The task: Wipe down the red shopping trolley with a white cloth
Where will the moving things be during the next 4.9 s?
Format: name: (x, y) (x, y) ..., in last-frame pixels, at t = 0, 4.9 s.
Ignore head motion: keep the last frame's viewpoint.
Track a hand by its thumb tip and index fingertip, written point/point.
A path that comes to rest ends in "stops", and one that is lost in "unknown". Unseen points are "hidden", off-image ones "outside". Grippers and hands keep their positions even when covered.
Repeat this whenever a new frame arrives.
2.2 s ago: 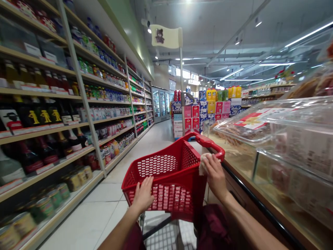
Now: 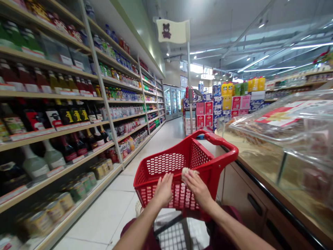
white cloth: (187, 174) (169, 193)
left hand: (165, 195)/(171, 176) (162, 200)/(165, 193)

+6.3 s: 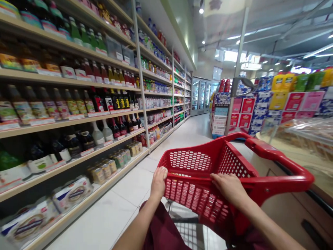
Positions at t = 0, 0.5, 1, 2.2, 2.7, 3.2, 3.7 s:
red shopping trolley: (216, 179) (213, 180) (212, 177) (215, 173) (218, 170) (219, 172) (214, 173)
white cloth: (163, 171) (199, 177) (208, 179) (184, 185) (193, 182) (204, 185) (190, 174)
left hand: (171, 175)/(176, 169) (189, 180)/(194, 174) (203, 184)/(207, 177) (185, 186)/(187, 185) (195, 187)/(199, 181) (195, 188)/(200, 183) (198, 184)/(201, 179)
right hand: (214, 180)/(212, 179) (215, 179)/(211, 176) (221, 180)/(212, 168) (227, 177)/(225, 172) (217, 183)/(215, 185) (234, 189)/(231, 179) (235, 185)/(234, 172)

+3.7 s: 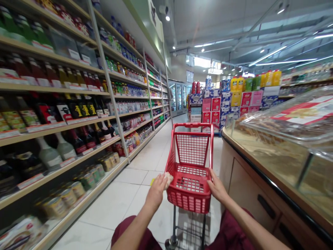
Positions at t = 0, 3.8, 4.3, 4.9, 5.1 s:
white cloth: (166, 179) (185, 192) (183, 185) (210, 183) (180, 186)
left hand: (175, 189)/(178, 182) (185, 196)/(190, 192) (169, 201)/(175, 184) stops
right hand: (209, 179)/(207, 167) (190, 196)/(187, 184) (191, 192)/(183, 184) (210, 194)/(202, 183) (190, 195)/(182, 186)

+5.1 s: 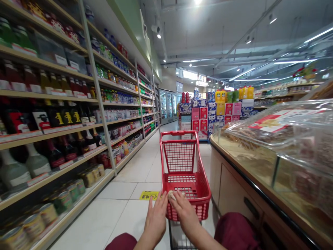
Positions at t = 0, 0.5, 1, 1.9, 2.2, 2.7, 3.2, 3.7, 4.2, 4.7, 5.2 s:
red shopping trolley: (183, 179) (183, 179) (181, 184) (177, 179) (175, 179) (170, 171) (166, 173) (168, 175) (170, 179) (177, 181) (177, 179)
white cloth: (173, 196) (193, 194) (195, 169) (199, 189) (193, 191) (192, 191) (196, 208) (201, 187) (210, 185) (207, 187) (192, 180)
left hand: (160, 214)/(168, 194) (169, 215)/(174, 196) (166, 208)/(169, 211) (169, 203)/(170, 194) (172, 208)/(173, 197) (173, 203)/(176, 190) (177, 209)/(181, 192) (170, 194)/(172, 178) (158, 190)/(160, 174) (168, 192)/(170, 175) (160, 187)/(162, 171)
right hand: (183, 205)/(174, 196) (197, 203)/(189, 194) (197, 169)/(193, 166) (204, 199)/(196, 189) (197, 203)/(189, 195) (197, 207)/(190, 195) (200, 206)/(194, 201) (201, 195)/(194, 186) (221, 190)/(213, 183) (194, 187)/(192, 176) (197, 187)/(189, 178)

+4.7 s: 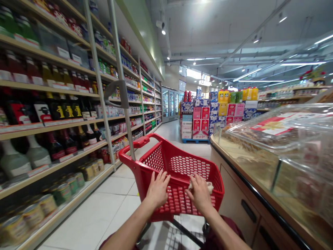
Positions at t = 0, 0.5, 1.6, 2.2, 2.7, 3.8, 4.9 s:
white cloth: (204, 187) (190, 179) (174, 178) (148, 169) (161, 185) (214, 188) (182, 206)
left hand: (164, 190)/(167, 173) (157, 185)/(159, 169) (138, 186)/(148, 169) (125, 178)/(134, 163) (136, 180)/(137, 164) (166, 188)/(170, 173) (185, 202)/(193, 204)
right hand: (191, 186)/(189, 175) (194, 186)/(186, 177) (175, 181)/(168, 173) (151, 181)/(144, 173) (163, 197)/(155, 192) (218, 198)/(212, 188) (181, 224)/(179, 202)

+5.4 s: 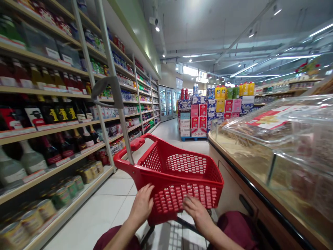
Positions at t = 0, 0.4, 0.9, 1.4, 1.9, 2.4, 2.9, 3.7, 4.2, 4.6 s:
red shopping trolley: (173, 177) (173, 178) (173, 177) (174, 177) (170, 178) (169, 177) (165, 177) (168, 177) stops
white cloth: (186, 201) (168, 198) (149, 172) (145, 185) (183, 173) (198, 174) (213, 174) (178, 174) (203, 173) (185, 171)
left hand: (149, 194)/(154, 184) (143, 204)/(151, 186) (133, 201)/(136, 183) (126, 199)/(128, 180) (139, 178)/(146, 164) (138, 179)/(145, 164) (138, 180)/(144, 165) (138, 182)/(144, 166) (141, 184)/(148, 167) (145, 185)/(151, 167)
right hand: (186, 205)/(178, 199) (170, 204)/(162, 199) (155, 192)/(147, 186) (142, 196)/(136, 190) (188, 179)/(181, 172) (201, 183)/(193, 174) (213, 180)/(204, 171) (185, 181)/(176, 173) (206, 176)/(198, 169) (191, 176)/(183, 169)

